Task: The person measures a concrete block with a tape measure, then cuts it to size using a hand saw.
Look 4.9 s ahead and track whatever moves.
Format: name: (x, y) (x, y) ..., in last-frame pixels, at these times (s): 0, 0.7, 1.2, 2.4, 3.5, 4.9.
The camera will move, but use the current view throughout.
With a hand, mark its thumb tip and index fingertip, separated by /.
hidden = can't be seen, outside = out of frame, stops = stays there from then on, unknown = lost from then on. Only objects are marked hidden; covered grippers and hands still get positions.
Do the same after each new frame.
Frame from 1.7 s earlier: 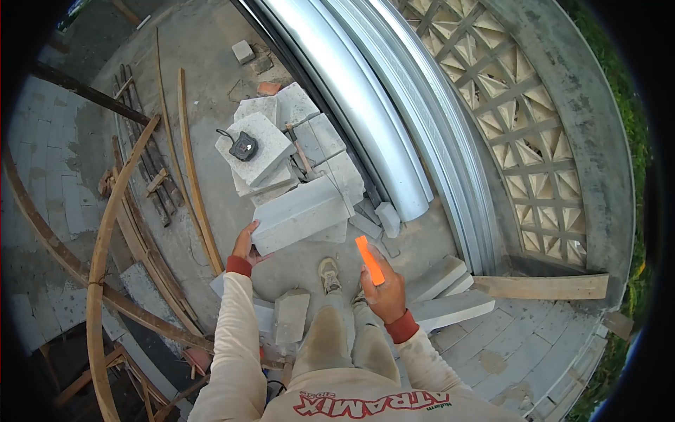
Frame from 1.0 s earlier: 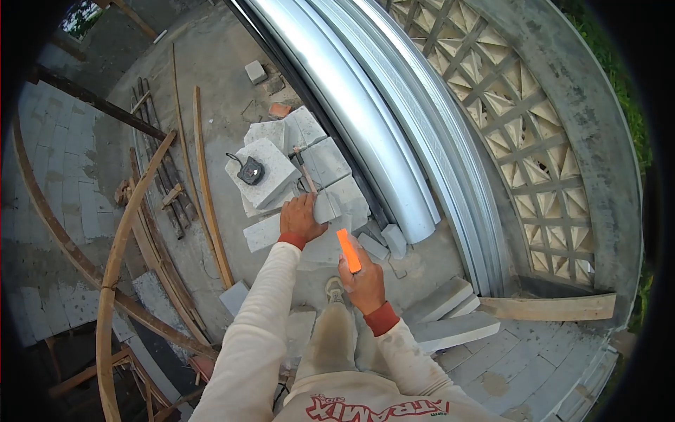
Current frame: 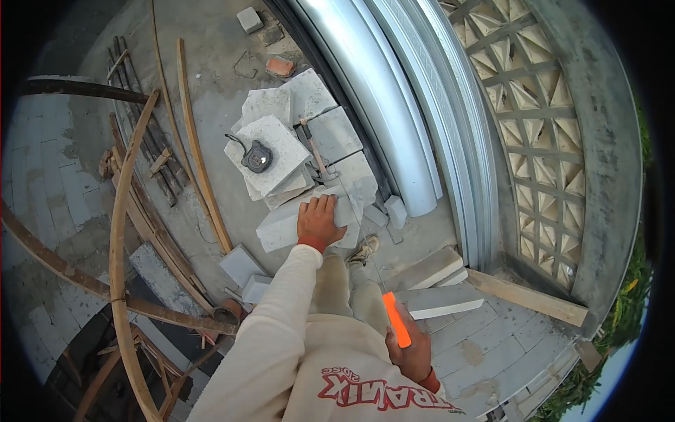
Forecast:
hand saw with orange handle: (378, 276) (385, 277) (380, 277) (371, 241) (374, 245) (386, 291)
right hand: (390, 331)/(400, 304) (401, 344)/(411, 317) (399, 342)/(406, 319) (373, 276)/(383, 254) (376, 277)/(386, 255) (394, 346)/(403, 325)

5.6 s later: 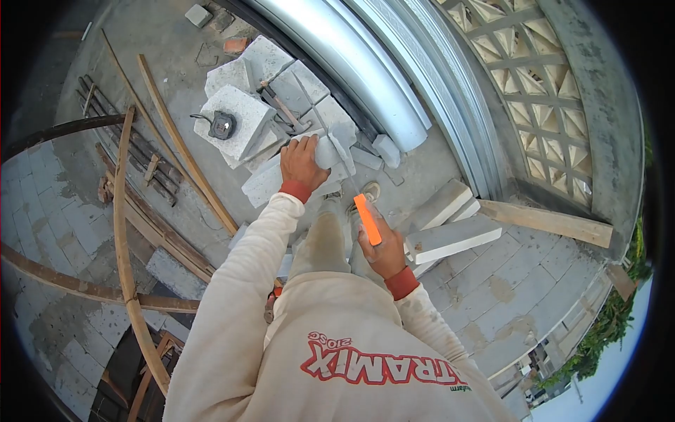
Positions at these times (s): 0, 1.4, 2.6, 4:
hand saw with orange handle: (350, 179) (331, 202) (317, 107) (297, 74)
long grey concrete block: (286, 170) (275, 207) (254, 208) (294, 197)
flat concrete slab offcut: (337, 169) (337, 169) (337, 169) (404, 179)
left hand: (323, 167)/(317, 139) (311, 203)/(298, 175) (265, 232)/(238, 224) (295, 225)/(273, 206)
right hand: (361, 229)/(369, 203) (358, 273)/(362, 246) (340, 162)/(332, 134) (415, 201)/(399, 204)

